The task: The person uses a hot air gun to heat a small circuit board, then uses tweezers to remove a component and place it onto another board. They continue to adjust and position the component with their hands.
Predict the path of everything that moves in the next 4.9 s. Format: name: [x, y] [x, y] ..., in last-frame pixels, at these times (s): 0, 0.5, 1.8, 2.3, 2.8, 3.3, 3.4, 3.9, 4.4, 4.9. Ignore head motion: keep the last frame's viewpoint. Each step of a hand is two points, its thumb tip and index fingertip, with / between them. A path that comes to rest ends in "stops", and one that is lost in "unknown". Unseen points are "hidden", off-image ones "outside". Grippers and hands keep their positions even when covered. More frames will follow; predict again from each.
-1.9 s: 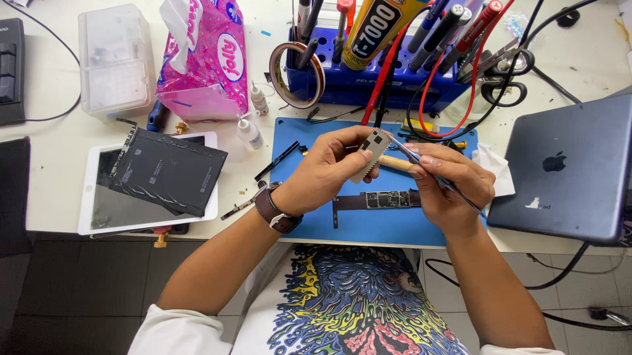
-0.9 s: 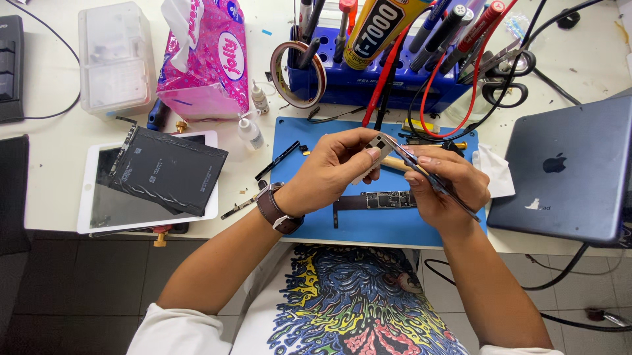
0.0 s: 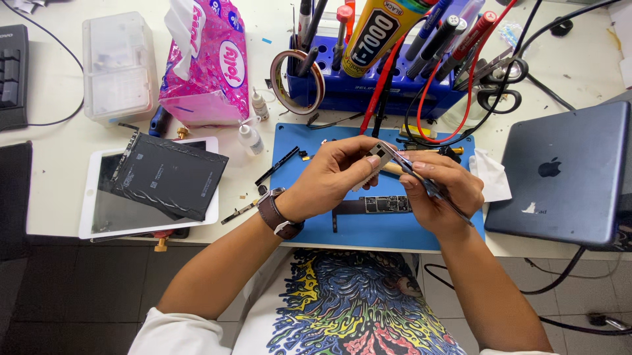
small metal shield plate: [375, 161] [373, 163] [379, 155] [375, 150] [375, 150] [383, 150] [385, 154] [391, 163] stops
metal tweezers: [430, 184] [432, 189] [429, 172] [430, 171] [429, 170] [431, 174] [433, 173] [439, 178] [443, 177] [438, 181]
left hand: [375, 158]/[393, 150] [376, 159]/[393, 150] [383, 156]/[387, 155] [380, 153]/[384, 142] [378, 150]/[382, 134] [381, 150]/[386, 140] [385, 156]/[393, 146] [394, 174]/[396, 157] [382, 161]/[392, 152] [385, 164]/[394, 143]
right hand: [402, 176]/[412, 165] [399, 176]/[405, 168] [400, 155]/[405, 155] [402, 154]/[407, 152] [388, 165]/[403, 142] [394, 162]/[406, 150] [398, 159]/[411, 152] [408, 157]/[417, 159] [409, 156]/[422, 159] [403, 161]/[416, 163]

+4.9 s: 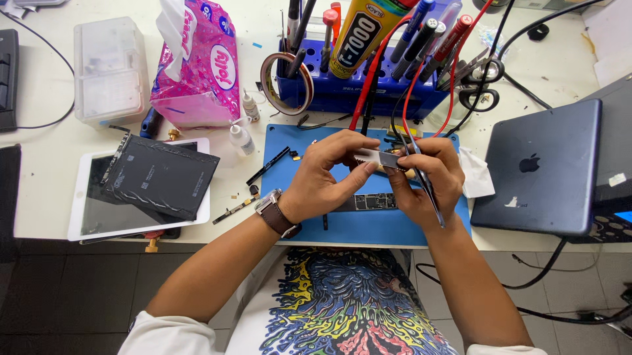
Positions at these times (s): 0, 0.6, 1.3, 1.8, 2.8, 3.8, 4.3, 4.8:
small metal shield plate: [377, 158] [371, 158] [376, 154] [377, 170] [361, 180] [397, 177] [409, 180] [410, 176]
metal tweezers: [424, 177] [415, 175] [445, 176] [418, 182] hidden [336, 172] stops
left hand: [373, 163]/[381, 142] [361, 154]/[373, 135] [357, 145]/[365, 133] [364, 157]/[372, 151] [342, 185]/[346, 185] [379, 193]/[386, 188] [364, 201]/[369, 186] [354, 187]/[362, 179]
right hand: [390, 161]/[403, 162] [381, 165]/[395, 158] [425, 156]/[425, 143] [416, 171]/[398, 152] [348, 180]/[357, 188] [399, 190]/[385, 163] [423, 175]/[390, 161] [427, 163]/[393, 162]

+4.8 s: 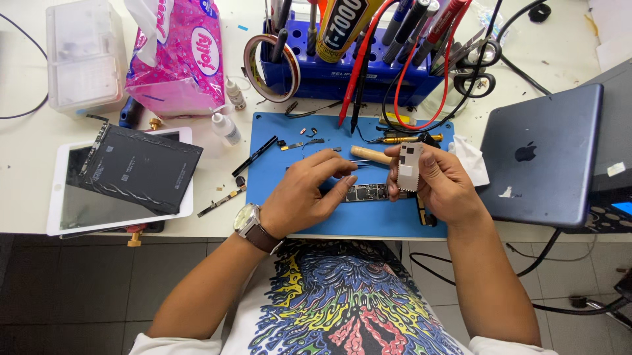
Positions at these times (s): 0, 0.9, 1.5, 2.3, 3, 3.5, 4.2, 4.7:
small metal shield plate: [409, 167] [403, 169] [401, 170] [397, 170] [357, 193] stops
long black logic board: [369, 192] [369, 192] [369, 192] [369, 192] [351, 200] hidden hidden hidden
left hand: [351, 178]/[359, 170] [352, 181]/[358, 174] [352, 180]/[358, 174] [350, 179]/[358, 172] [342, 193]/[346, 184] [338, 199]/[341, 197] [343, 205]/[344, 198] [339, 208]/[343, 203]
right hand: [426, 152]/[391, 152] [417, 154]/[384, 157] [415, 155]/[383, 157] [408, 165]/[381, 167] [356, 197]/[364, 181] [353, 200]/[363, 184] [354, 201]/[361, 186] [361, 196]/[365, 188]

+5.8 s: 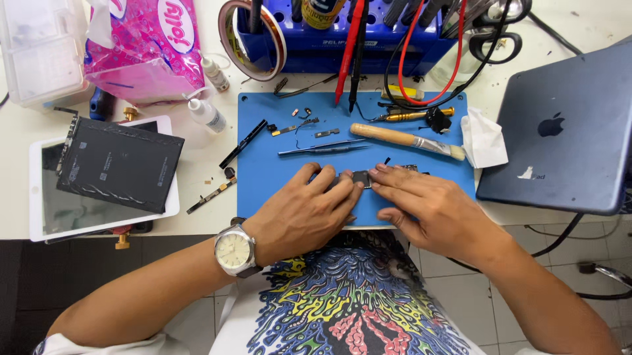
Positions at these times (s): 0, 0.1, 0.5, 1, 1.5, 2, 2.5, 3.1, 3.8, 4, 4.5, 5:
small metal shield plate: [362, 179] [365, 177] [369, 175] [372, 175] [376, 174] [376, 176] [361, 178] [355, 176] [360, 176] [361, 176] [364, 176] [366, 184]
long black logic board: [403, 170] [403, 169] [404, 169] [404, 168] hidden hidden hidden [403, 165] [402, 167] [403, 172] [362, 182] [366, 187]
left hand: [352, 211]/[352, 185] [357, 213]/[353, 182] [363, 214]/[357, 185] [369, 220]/[359, 188] [369, 224]/[361, 181] [378, 228]/[372, 182] [363, 216]/[360, 182] [359, 226]/[353, 176] [349, 208]/[353, 177] [345, 207]/[348, 187] [357, 190]/[350, 168] [357, 189]/[347, 187]
right hand: [376, 211]/[372, 186] [379, 201]/[376, 184] [382, 200]/[378, 187] [376, 214]/[367, 178] [400, 201]/[384, 181] [396, 208]/[380, 180] [376, 218]/[362, 182] [366, 210]/[356, 176] [357, 226]/[351, 177] [354, 233]/[353, 185] [374, 182]/[373, 161] [380, 183]/[384, 181]

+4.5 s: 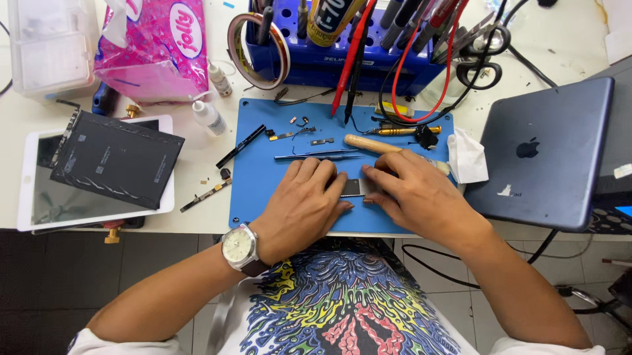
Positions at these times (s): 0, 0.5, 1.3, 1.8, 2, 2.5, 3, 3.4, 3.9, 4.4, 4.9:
small metal shield plate: [357, 187] [359, 195] [361, 175] [362, 175] [360, 175] [355, 183] [348, 182] [359, 187] [364, 187] [360, 180] [358, 181]
long black logic board: [355, 193] [360, 197] [361, 176] [363, 177] [361, 177] [356, 185] [348, 184] [359, 189] [364, 189] [359, 182] [358, 183]
left hand: [350, 201]/[344, 179] [350, 199]/[341, 197] [346, 173]/[339, 181] [344, 179]/[335, 178] [350, 185]/[338, 179] [344, 190]/[335, 188] [346, 192]/[327, 195] [350, 199]/[334, 198] [351, 197]/[338, 194] [346, 190]/[346, 177] [348, 188]/[347, 183]
right hand: [366, 194]/[366, 174] [372, 194]/[376, 193] [362, 171]/[367, 173] [369, 189]/[370, 167] [370, 178]/[371, 171] [357, 200]/[360, 181] [351, 182]/[368, 184] [359, 190]/[365, 179] [373, 192]/[370, 183] [372, 185]/[363, 174] [373, 175]/[371, 177]

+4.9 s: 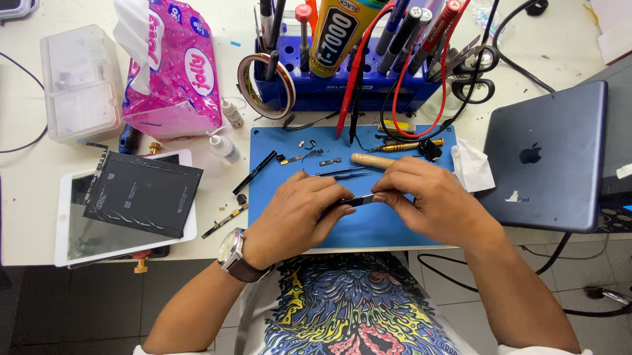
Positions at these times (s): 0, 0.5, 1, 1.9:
small metal shield plate: [361, 200] [361, 203] [368, 195] [382, 201]
long black logic board: [361, 202] [361, 204] [368, 196] [392, 201]
left hand: [352, 208]/[351, 203] [354, 204]/[352, 214] [361, 195]/[360, 200] [366, 199]/[364, 197]
right hand: [376, 193]/[374, 196] [368, 198]/[366, 200] [371, 188]/[375, 186] [397, 186]/[395, 168]

